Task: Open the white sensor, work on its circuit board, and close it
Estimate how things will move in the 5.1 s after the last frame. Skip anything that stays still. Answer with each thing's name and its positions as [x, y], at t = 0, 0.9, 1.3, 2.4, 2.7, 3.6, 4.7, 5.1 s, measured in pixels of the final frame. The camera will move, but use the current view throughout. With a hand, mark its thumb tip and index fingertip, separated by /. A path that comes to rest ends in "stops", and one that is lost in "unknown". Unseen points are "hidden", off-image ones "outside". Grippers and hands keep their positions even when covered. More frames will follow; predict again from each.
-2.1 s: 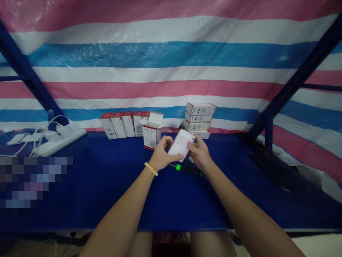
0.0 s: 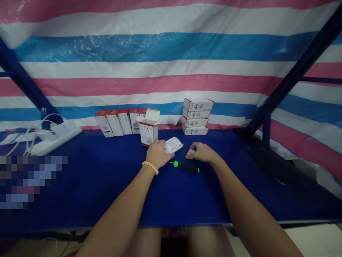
white sensor body with circuit board: [172, 146] [172, 148] [172, 147] [171, 148] [170, 138] [174, 144] [171, 150] [168, 149]
green and black screwdriver: [184, 166] [184, 166] [184, 166] [184, 166] [180, 164] [189, 144] [194, 139] [210, 136]
small white mounting bracket: [190, 153] [188, 146] [186, 144] hidden hidden hidden [192, 156] [192, 156]
left hand: [173, 154]/[166, 145] [175, 154]/[167, 148] [175, 154]/[167, 147] [174, 154]/[166, 146] [168, 138]/[167, 144] [180, 145]/[168, 138] [170, 158]/[171, 144] [170, 155]/[169, 142]
right hand: [186, 157]/[190, 151] [184, 151]/[190, 145] [185, 144]/[189, 142] [180, 169]/[182, 160] [183, 168]/[183, 164] [178, 155]/[184, 146] [193, 141]/[194, 136] [218, 124]/[212, 132]

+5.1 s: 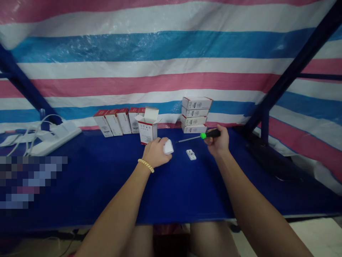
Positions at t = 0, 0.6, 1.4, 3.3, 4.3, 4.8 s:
green and black screwdriver: [208, 134] [207, 136] [198, 138] hidden [198, 140] [197, 139]
left hand: [170, 153]/[168, 140] [177, 154]/[170, 141] [172, 155]/[164, 143] stops
right hand: [216, 122]/[210, 130] [213, 125]/[209, 132] [201, 134]/[202, 132] unknown

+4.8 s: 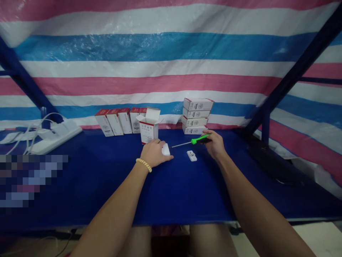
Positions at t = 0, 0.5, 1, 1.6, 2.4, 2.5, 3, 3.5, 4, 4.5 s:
left hand: [173, 156]/[165, 145] [172, 156]/[164, 145] [172, 156]/[164, 144] [172, 156]/[164, 144] [168, 159]/[167, 145] [169, 158]/[168, 144] [168, 158]/[167, 144] [166, 157]/[164, 143] stops
right hand: [205, 133]/[204, 132] [202, 131]/[205, 132] [203, 131]/[200, 134] [204, 138]/[205, 129] [207, 127]/[205, 133] [207, 127]/[206, 133] [208, 126]/[208, 133] [204, 134]/[207, 132] [206, 128]/[203, 134] [203, 140]/[205, 133]

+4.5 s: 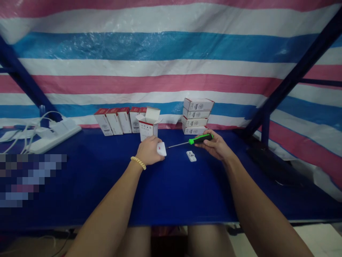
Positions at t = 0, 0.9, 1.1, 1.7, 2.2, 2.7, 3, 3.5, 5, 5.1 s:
white sensor body with circuit board: [161, 149] [160, 149] [160, 148] [160, 149] [160, 149] [161, 148] [161, 148] [161, 147] [166, 155] [166, 155]
left hand: [163, 157]/[161, 144] [162, 156]/[160, 143] [162, 156]/[161, 143] [162, 156]/[160, 143] [162, 156]/[161, 144] [163, 156]/[161, 143] [163, 156]/[161, 143] [163, 154]/[161, 142] [170, 146]/[167, 149] [170, 147]/[167, 149]
right hand: [203, 141]/[205, 134] [203, 140]/[202, 134] [202, 131]/[198, 137] [201, 140]/[203, 133] [200, 139]/[203, 134] [203, 129]/[201, 136] [204, 138]/[204, 131] [201, 136]/[204, 132] [206, 137]/[208, 135] [203, 139]/[206, 135]

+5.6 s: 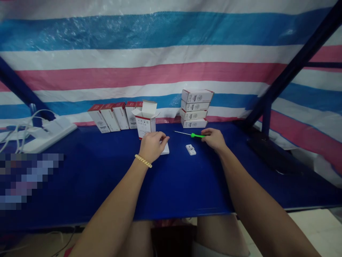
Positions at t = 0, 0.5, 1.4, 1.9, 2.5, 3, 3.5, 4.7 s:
white sensor body with circuit board: [165, 149] [165, 149] [165, 149] [165, 149] [165, 149] [161, 147] [164, 151] [176, 157]
left hand: [167, 137]/[165, 140] [177, 142]/[173, 144] unknown
right hand: [201, 139]/[201, 133] [184, 139]/[182, 139] [184, 138]/[184, 141] [183, 139]/[183, 142] [182, 140]/[181, 141] [181, 138]/[181, 139] [170, 152]/[169, 138] [174, 146]/[170, 136]

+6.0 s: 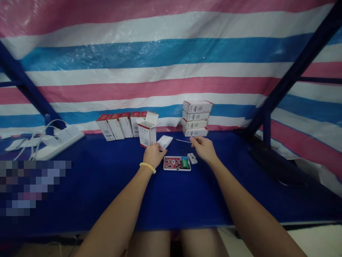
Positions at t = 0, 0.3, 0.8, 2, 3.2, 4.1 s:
white sensor body with circuit board: [177, 163] [177, 163] [177, 163] [175, 155] [176, 162] [179, 163]
green and black screwdriver: [200, 145] [200, 145] [200, 145] [200, 145] [215, 133] [188, 137]
left hand: [166, 150]/[162, 149] [161, 150]/[164, 142] [159, 158]/[167, 155] [163, 145]/[164, 146] [171, 172]/[173, 154] [175, 154]/[178, 152]
right hand: [190, 138]/[191, 143] [187, 144]/[188, 144] [179, 173]/[176, 156] [176, 165]/[172, 148] [218, 128]/[223, 128] [193, 134]/[199, 119]

